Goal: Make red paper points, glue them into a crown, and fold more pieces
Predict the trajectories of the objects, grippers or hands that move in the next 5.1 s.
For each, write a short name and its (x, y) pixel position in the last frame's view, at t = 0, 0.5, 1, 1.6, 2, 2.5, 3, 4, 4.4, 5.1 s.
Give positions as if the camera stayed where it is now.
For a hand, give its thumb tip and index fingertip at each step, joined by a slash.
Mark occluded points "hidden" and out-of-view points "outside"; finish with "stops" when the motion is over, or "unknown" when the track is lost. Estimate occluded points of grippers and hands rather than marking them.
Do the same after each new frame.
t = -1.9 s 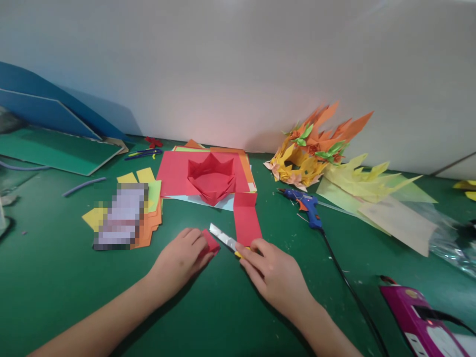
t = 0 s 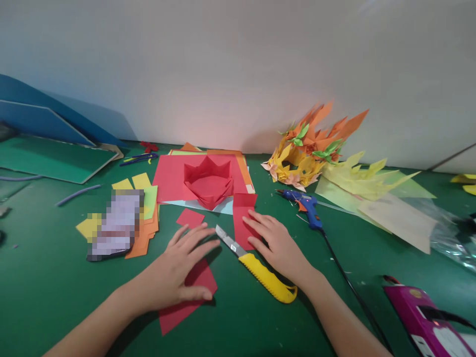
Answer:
yellow utility knife: (257, 267) (254, 263) (279, 224) (286, 229) stops
red paper strip: (245, 220) (245, 220) (245, 220) (238, 232) (239, 242) (239, 262) (235, 266) (235, 273) (217, 255) (241, 251)
left hand: (214, 297)/(221, 245) (228, 283)/(232, 276) (248, 278)/(263, 247) (232, 254)/(237, 247) (226, 228)/(232, 224) (227, 235)/(230, 239) (238, 236)/(233, 230) (242, 246)/(237, 248) (226, 226)/(220, 232) (222, 229)/(216, 232)
right hand: (250, 234)/(241, 219) (252, 272)/(247, 255) (277, 226)/(274, 218) (243, 242)/(234, 229) (247, 243)/(238, 238) (254, 227)/(243, 237) (243, 241)/(243, 245) (243, 246)/(245, 252) (259, 236)/(262, 243) (253, 238)/(258, 250)

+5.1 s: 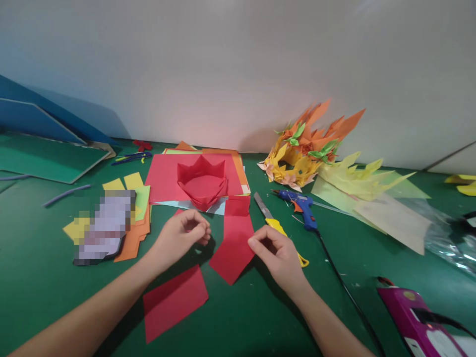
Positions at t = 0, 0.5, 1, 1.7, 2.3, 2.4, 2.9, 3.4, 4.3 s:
yellow utility knife: (278, 230) (275, 230) (282, 229) (265, 245) (264, 248) (264, 248) (264, 247) (266, 242) (266, 240)
red paper strip: (234, 254) (212, 252) (207, 249) (211, 255) (216, 255) stops
left hand: (214, 231)/(208, 234) (215, 240)/(215, 235) (208, 240)/(216, 228) (210, 234)/(216, 231) (226, 262)/(233, 237) (226, 267)/(233, 237) (227, 273)/(228, 245) (230, 272)/(223, 256) (229, 272)/(223, 259)
right hand: (246, 240)/(251, 252) (261, 227)/(261, 218) (278, 229)/(275, 216) (271, 251)/(249, 242) (261, 248)/(244, 240) (262, 248)/(244, 239) (263, 247)/(247, 242) stops

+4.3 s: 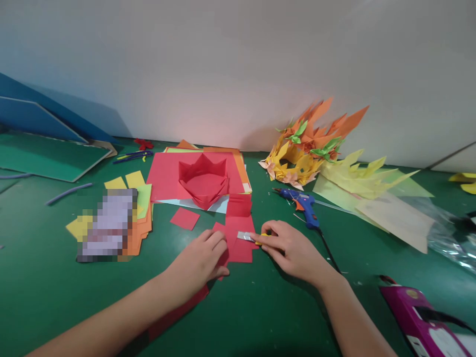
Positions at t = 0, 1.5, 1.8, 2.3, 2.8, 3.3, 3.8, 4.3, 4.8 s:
yellow utility knife: (268, 239) (259, 231) (258, 230) (264, 227) (263, 228) (267, 230) (264, 228) (263, 230) (276, 221)
red paper strip: (219, 252) (222, 250) (222, 249) (223, 249) (221, 246) (219, 249) (181, 276) (169, 281) (169, 281)
small red paper piece: hidden hidden hidden hidden hidden (222, 242) (199, 255) (197, 227) (191, 219)
left hand: (231, 271)/(225, 257) (224, 270)/(223, 257) (224, 273)/(224, 254) (227, 271)/(230, 241) (225, 260)/(228, 233) (223, 253)/(232, 239) (204, 255)/(213, 255) (197, 227)/(200, 238) (199, 227)/(195, 211)
right hand: (263, 242)/(247, 238) (257, 235)/(240, 230) (257, 234)/(240, 228) (263, 232)/(247, 224) (248, 241)/(239, 232) (235, 250)/(226, 232) (251, 232)/(238, 226) (260, 233)/(252, 217) (273, 219)/(267, 217)

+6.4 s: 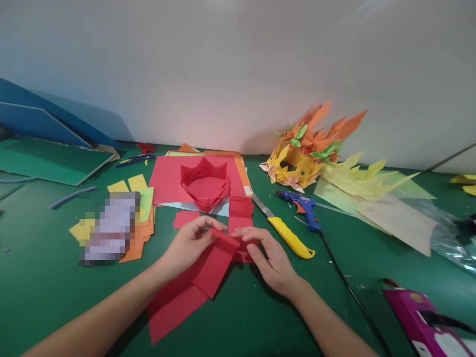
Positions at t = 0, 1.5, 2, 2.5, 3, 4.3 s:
yellow utility knife: (284, 230) (284, 230) (284, 230) (284, 230) (279, 224) (265, 241)
red paper strip: (216, 263) (223, 280) (221, 279) (210, 256) (214, 249) (221, 246)
left hand: (224, 233)/(220, 233) (236, 246)/(230, 249) (235, 245)/(229, 250) (220, 226)/(215, 231) (215, 231)/(218, 226) (221, 249)/(225, 226)
right hand: (249, 244)/(241, 244) (233, 251)/(238, 257) (233, 250)/(238, 256) (250, 245)/(255, 252) (272, 222)/(272, 213) (265, 242)/(251, 235)

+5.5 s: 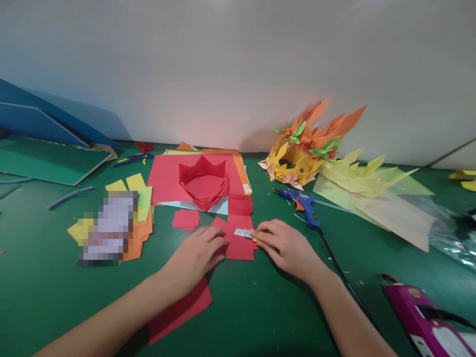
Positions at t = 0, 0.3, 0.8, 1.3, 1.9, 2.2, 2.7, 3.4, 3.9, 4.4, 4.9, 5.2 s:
yellow utility knife: (263, 239) (264, 238) (262, 233) (253, 229) (264, 226) stops
red paper strip: (219, 241) (219, 241) (219, 240) (219, 241) (220, 243) (221, 243) (218, 243) (217, 243) (190, 225) (177, 288) (182, 293) (182, 293)
small red paper piece: hidden hidden hidden hidden hidden hidden hidden (215, 264) (220, 252) (200, 226) (187, 219) (187, 219)
left hand: (221, 251)/(229, 248) (221, 252)/(228, 249) (221, 250)/(228, 250) (220, 253)/(226, 250) (222, 254)/(225, 231) (221, 254)/(227, 231) (220, 253)/(222, 229) (213, 243)/(227, 231) (195, 220)/(198, 213) (178, 285)/(189, 291) (204, 259)/(215, 262) (218, 237)/(227, 229)
right hand: (259, 240)/(249, 237) (262, 237)/(251, 235) (255, 236)/(245, 233) (247, 232)/(239, 227) (263, 228)/(254, 224) (256, 231)/(246, 224) (236, 247)/(225, 239) (232, 253)/(225, 241) (236, 253)/(223, 252) (214, 246)/(203, 230) (250, 226)/(250, 216) (261, 229)/(256, 220)

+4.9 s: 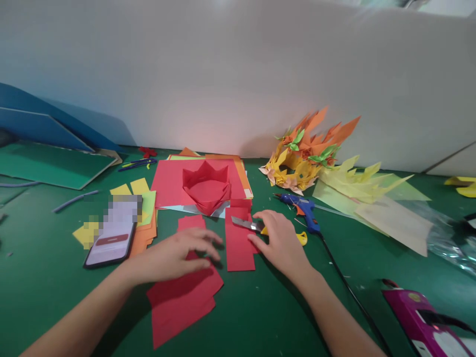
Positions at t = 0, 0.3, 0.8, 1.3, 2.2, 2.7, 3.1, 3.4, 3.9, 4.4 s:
yellow utility knife: (269, 231) (270, 231) (275, 223) (268, 227) stops
red paper strip: (239, 240) (239, 240) (241, 243) (235, 254) (235, 266) (234, 272) (231, 271) (231, 273) (229, 268) (234, 247)
left hand: (209, 262)/(219, 266) (221, 241)/(230, 233) (226, 240)/(232, 230) (224, 231)/(225, 229) (234, 239)/(229, 234) (234, 244)/(229, 236) (233, 242)/(229, 237) (230, 246)/(229, 249) (225, 244)/(225, 246) (228, 235)/(218, 230)
right hand: (253, 230)/(252, 220) (264, 234)/(258, 224) (270, 224)/(264, 217) (258, 227)/(253, 223) (239, 241)/(236, 249) (237, 244)/(234, 252) (235, 245)/(231, 248) (235, 246)/(235, 253) (245, 243)/(248, 250) (253, 228)/(256, 238)

